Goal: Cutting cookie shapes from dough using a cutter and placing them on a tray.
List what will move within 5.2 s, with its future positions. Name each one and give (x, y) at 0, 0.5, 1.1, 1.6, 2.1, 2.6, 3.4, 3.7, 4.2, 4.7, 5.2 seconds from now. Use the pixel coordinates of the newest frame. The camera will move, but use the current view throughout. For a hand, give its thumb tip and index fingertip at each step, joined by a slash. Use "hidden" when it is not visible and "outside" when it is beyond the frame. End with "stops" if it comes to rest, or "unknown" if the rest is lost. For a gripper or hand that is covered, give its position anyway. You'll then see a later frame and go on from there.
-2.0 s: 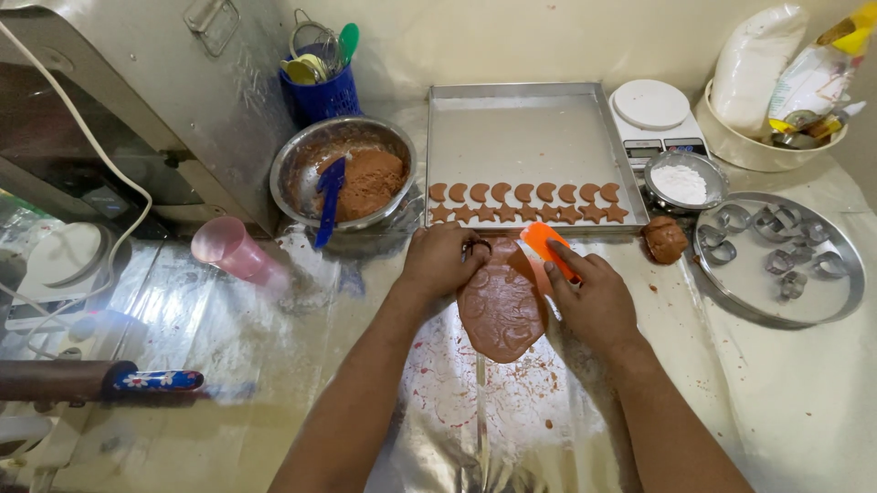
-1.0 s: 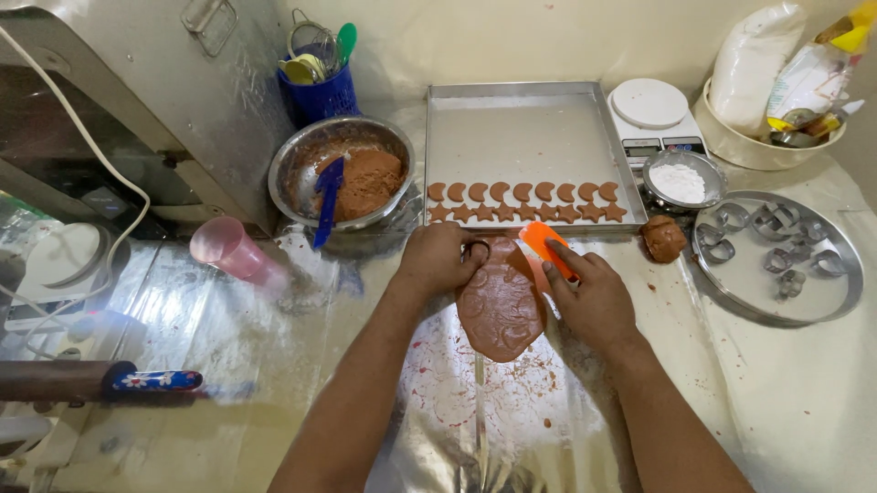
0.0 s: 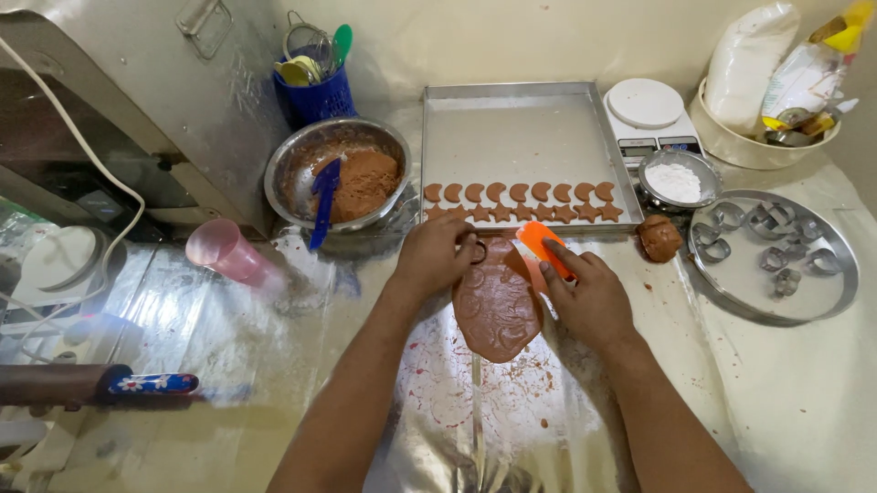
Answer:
small metal cookie cutter: (474, 252) (474, 252) (475, 250) (475, 250) (467, 231) (470, 276) stops
left hand: (470, 241)/(472, 235) (474, 256)/(483, 235) (479, 252)/(483, 228) (479, 259)/(486, 230) (469, 247)/(467, 204) (470, 291)/(467, 237) (474, 288)/(471, 236) (475, 293)/(473, 237) (473, 291)/(471, 235) (471, 289)/(471, 235) (470, 283)/(465, 228)

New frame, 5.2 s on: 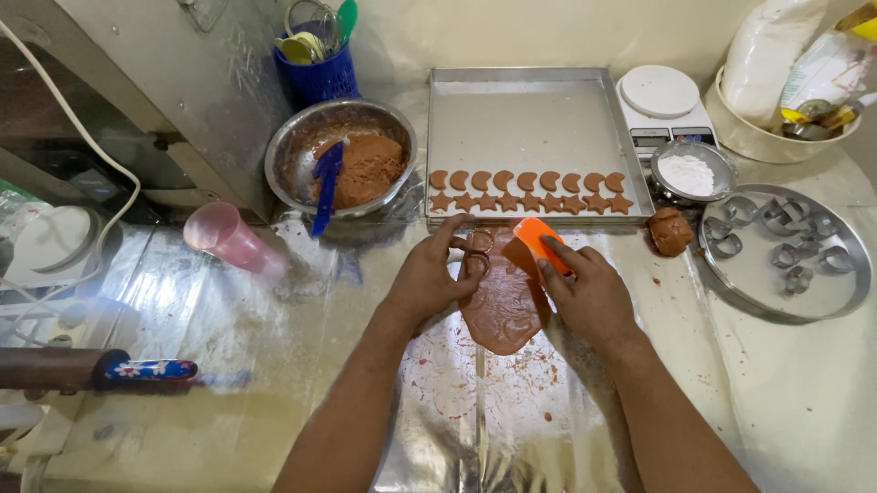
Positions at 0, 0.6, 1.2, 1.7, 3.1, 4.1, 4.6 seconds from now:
orange plastic scraper: (540, 242) (539, 242) (540, 242) (511, 245) (550, 228) (538, 233) (536, 234)
left hand: (477, 274)/(474, 218) (480, 283)/(475, 220) (478, 283)/(477, 221) (452, 257)/(454, 218) (482, 277)/(471, 258) stops
right hand: (543, 265)/(547, 241) (543, 266)/(546, 241) (542, 265)/(545, 241) (519, 269)/(516, 246) (549, 251)/(552, 227) (539, 260)/(542, 235) (538, 261)/(540, 236)

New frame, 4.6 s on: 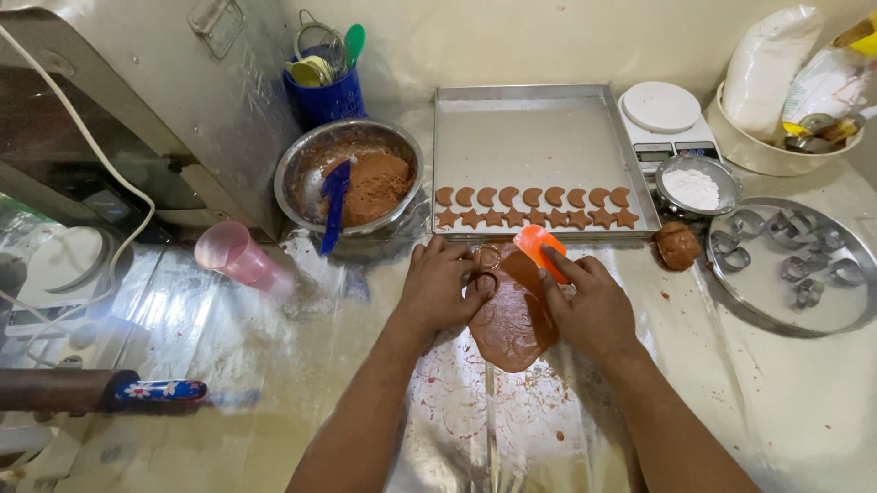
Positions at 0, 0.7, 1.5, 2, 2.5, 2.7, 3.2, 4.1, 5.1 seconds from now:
left hand: (488, 289)/(480, 273) (491, 287)/(479, 275) (491, 287)/(478, 276) (491, 289)/(481, 272) (491, 289)/(481, 272) (490, 295)/(479, 273) (490, 302)/(491, 267) (489, 294)/(490, 257) (487, 299)/(490, 255)

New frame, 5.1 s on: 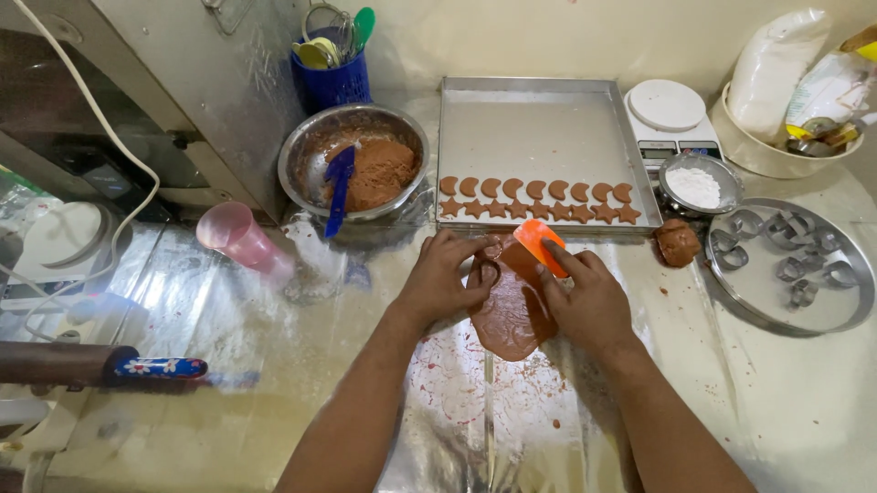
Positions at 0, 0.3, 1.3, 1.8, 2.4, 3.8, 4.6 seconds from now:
small metal cookie cutter: (488, 273) (488, 274) (488, 275) (487, 274) (488, 275) (480, 286) (481, 301)
left hand: (489, 289)/(493, 245) (488, 292)/(493, 245) (490, 284)/(496, 243) (491, 283)/(495, 242) (492, 282)/(496, 243) (477, 305)/(485, 232) (475, 318)/(482, 242)

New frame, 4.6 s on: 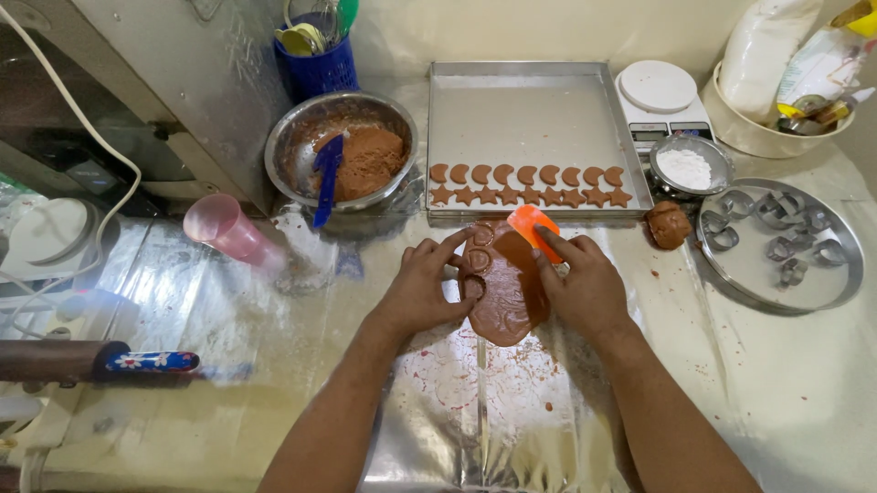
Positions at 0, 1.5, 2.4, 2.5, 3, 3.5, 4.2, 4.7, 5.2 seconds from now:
orange plastic scraper: (534, 229) (523, 236) (481, 281) (480, 281) (537, 236) (530, 242) stops
left hand: (468, 305)/(472, 229) (471, 306)/(469, 228) (464, 292)/(455, 288) (461, 291)/(454, 286) (466, 302)/(461, 271) (467, 306)/(466, 256) stops
right hand: (537, 255)/(538, 230) (531, 263)/(528, 239) (490, 308)/(487, 302) (490, 308)/(486, 302) (540, 253)/(540, 235) stops

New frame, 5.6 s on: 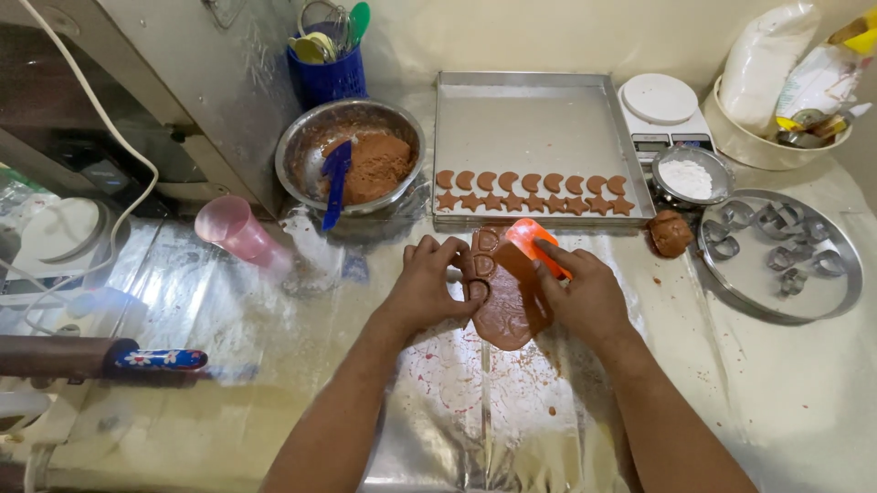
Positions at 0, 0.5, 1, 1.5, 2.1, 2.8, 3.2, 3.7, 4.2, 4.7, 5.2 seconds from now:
small metal cookie cutter: (478, 290) (477, 290) (478, 290) (476, 290) (485, 320) stops
orange plastic scraper: (534, 242) (534, 242) (535, 242) (536, 243) (536, 242) (535, 242) (536, 248) (496, 320) (494, 322) (547, 257) (536, 262)
left hand: (475, 306)/(465, 260) (474, 307)/(470, 264) (474, 305)/(473, 269) (473, 298)/(468, 266) (486, 342)/(492, 290) (487, 340)/(493, 288) (477, 301)/(479, 273) (478, 316)/(476, 308) (481, 321)/(474, 312) (488, 342)/(480, 313) (485, 336)/(475, 313)
right hand: (539, 265)/(541, 244) (539, 264)/(541, 243) (541, 264)/(542, 241) (540, 266)/(542, 242) (541, 265)/(541, 240) (540, 263)/(541, 241) (544, 265)/(541, 245) (502, 333)/(497, 313) (498, 329)/(499, 312) (556, 268)/(562, 251) (544, 275)/(550, 254)

